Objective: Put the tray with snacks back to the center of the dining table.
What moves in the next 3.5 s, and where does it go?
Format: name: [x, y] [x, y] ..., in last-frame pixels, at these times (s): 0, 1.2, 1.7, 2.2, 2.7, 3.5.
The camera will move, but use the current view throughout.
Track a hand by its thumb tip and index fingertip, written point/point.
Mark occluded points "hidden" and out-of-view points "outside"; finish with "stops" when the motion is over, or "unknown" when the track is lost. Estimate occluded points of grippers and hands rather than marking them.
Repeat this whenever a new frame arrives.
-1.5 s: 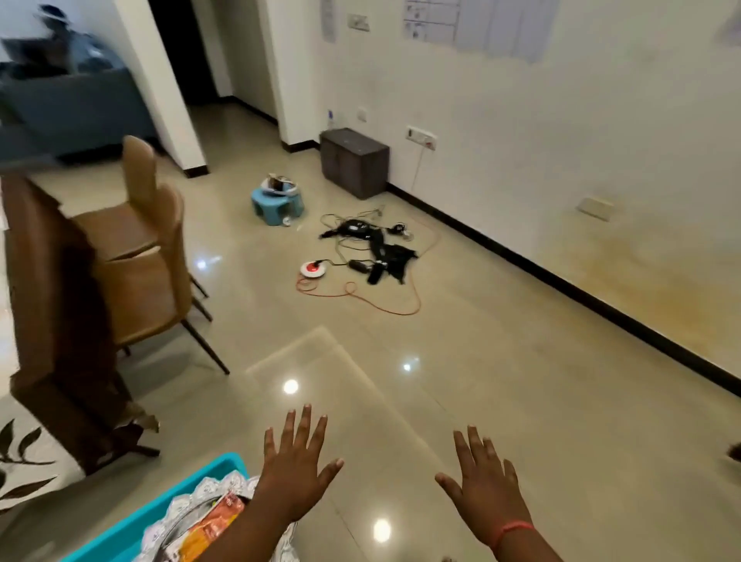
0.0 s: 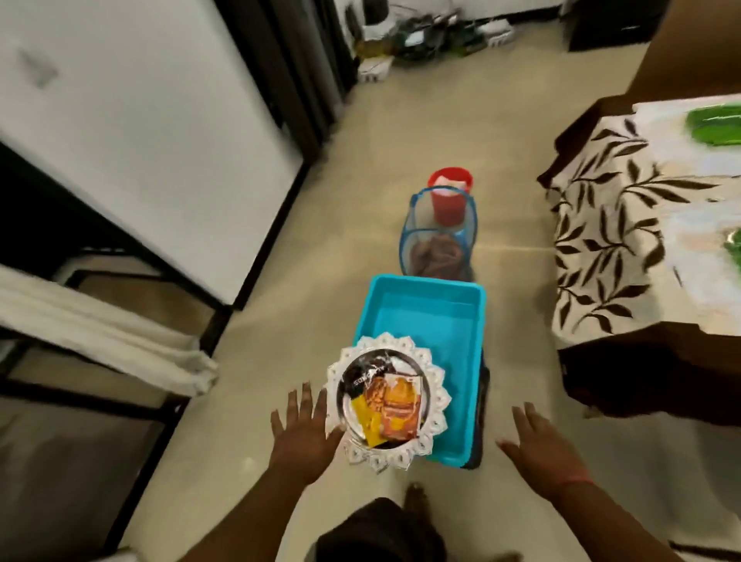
ornate silver tray with snack packets: [387, 401] [381, 376] [577, 280] outside outside outside
left hand: [341, 420]/[321, 388] [330, 360]/[333, 354] [494, 229]/[491, 235] outside outside outside
right hand: [498, 433]/[518, 402] [439, 392]/[437, 384] [679, 324]/[683, 304] outside outside outside

